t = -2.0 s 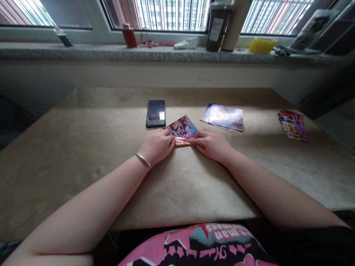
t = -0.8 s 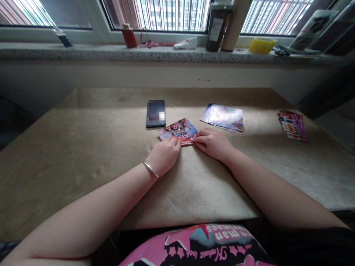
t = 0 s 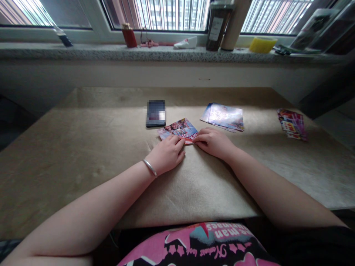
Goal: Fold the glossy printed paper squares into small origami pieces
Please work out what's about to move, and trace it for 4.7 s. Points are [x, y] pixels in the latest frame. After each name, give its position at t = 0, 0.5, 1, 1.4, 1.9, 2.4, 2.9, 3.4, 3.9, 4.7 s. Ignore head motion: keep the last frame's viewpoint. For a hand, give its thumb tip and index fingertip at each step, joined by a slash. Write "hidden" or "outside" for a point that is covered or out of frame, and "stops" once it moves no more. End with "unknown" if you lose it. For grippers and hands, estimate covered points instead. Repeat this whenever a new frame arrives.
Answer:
right hand: [196, 142]/[192, 143] [195, 143]/[193, 144] [194, 146]/[190, 146] [193, 147]/[189, 147] [198, 144]/[195, 147] [207, 143]/[202, 146] [212, 142]/[207, 145] [216, 142]/[211, 145] [199, 146]/[194, 148] [195, 145]/[190, 148]

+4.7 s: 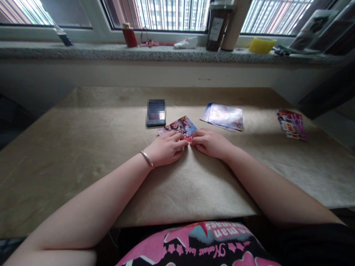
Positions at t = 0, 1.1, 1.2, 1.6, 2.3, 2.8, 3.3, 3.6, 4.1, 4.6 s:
left hand: [183, 151]/[187, 145] [176, 151]/[178, 147] [177, 151]/[177, 148] [174, 150]/[174, 149] [169, 149]/[167, 151] [172, 149]/[182, 146] [171, 148]/[179, 147] [169, 149]/[172, 151] [167, 149]/[168, 152] [167, 146]/[167, 149]
right hand: [195, 144]/[190, 147] [196, 145]/[192, 147] [196, 144]/[192, 147] [196, 145]/[192, 147] [197, 145]/[192, 148] [191, 146]/[186, 147] [190, 147]/[183, 148] [193, 146]/[186, 148] [200, 144]/[195, 148] [210, 140]/[204, 146]

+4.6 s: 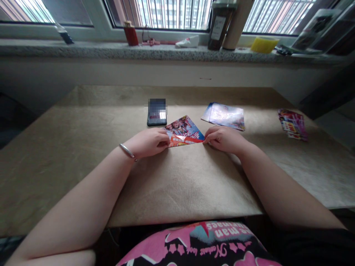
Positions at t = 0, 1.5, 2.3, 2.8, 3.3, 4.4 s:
colorful glossy folded paper with red stripe: [183, 132] [196, 139] [193, 138] [194, 132] [193, 134] [191, 132]
left hand: [168, 145]/[167, 148] [179, 149]/[186, 146] [178, 147]/[180, 132] [182, 150]/[187, 133] [180, 148]/[184, 141] [177, 142]/[184, 140]
right hand: [211, 140]/[205, 145] [209, 134]/[202, 129] [205, 138]/[199, 132] [207, 134]/[202, 130] [204, 137]/[201, 133] [201, 147]/[189, 143]

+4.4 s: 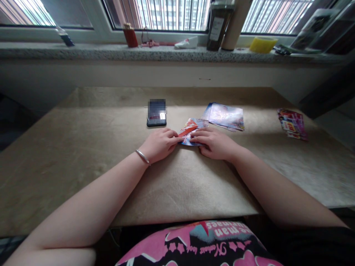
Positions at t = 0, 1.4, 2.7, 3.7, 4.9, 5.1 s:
colorful glossy folded paper with red stripe: [191, 132] [199, 133] [200, 134] [201, 136] [197, 136] [197, 135]
left hand: [177, 143]/[184, 141] [180, 151]/[189, 141] [183, 152]/[191, 143] stops
right hand: [201, 148]/[189, 144] [206, 135]/[208, 139] [205, 133]/[206, 135] [205, 130]/[206, 131] [193, 139]/[196, 139] [193, 139]/[196, 139]

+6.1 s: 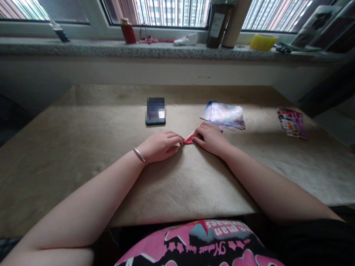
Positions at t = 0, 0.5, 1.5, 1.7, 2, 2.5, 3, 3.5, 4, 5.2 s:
colorful glossy folded paper with red stripe: [194, 135] [194, 135] [195, 135] [194, 135] [193, 135] [189, 136] [188, 137] [188, 138] [185, 135] [190, 133]
left hand: [178, 147]/[184, 146] [183, 149]/[189, 144] [180, 146]/[184, 146] [178, 145]/[181, 147] [179, 146]/[185, 145] [178, 147]/[184, 146] [178, 146]/[183, 145] [178, 144]/[179, 145] [177, 144]/[181, 145] [174, 142]/[178, 142]
right hand: [192, 138]/[196, 139] [192, 139]/[196, 139] [192, 139]/[196, 139] [193, 139]/[197, 139] [191, 138]/[193, 139] [189, 143]/[185, 145] [190, 143]/[189, 144] [192, 144]/[188, 146] [187, 145]/[184, 145] [191, 143]/[188, 144]

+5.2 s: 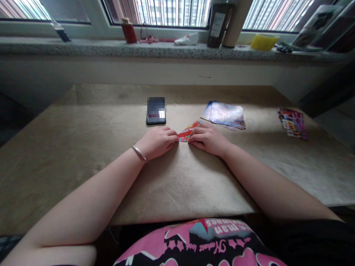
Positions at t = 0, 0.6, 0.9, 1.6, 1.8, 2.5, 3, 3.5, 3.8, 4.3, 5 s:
left hand: [175, 142]/[178, 142] [175, 142]/[178, 141] [175, 142]/[178, 141] [174, 141]/[175, 142] [174, 141]/[175, 143] [173, 141]/[174, 142] [172, 142]/[171, 143] [171, 141]/[172, 142] [171, 141]/[173, 144] [172, 142]/[176, 142] [171, 143]/[172, 144]
right hand: [191, 142]/[189, 144] [192, 141]/[190, 144] [192, 142]/[191, 144] [198, 143]/[196, 145] [201, 142]/[199, 146] [207, 142]/[205, 145] [211, 142]/[209, 146] [213, 143]/[211, 146] [216, 142]/[214, 147] [211, 142]/[208, 145] [215, 142]/[213, 147]

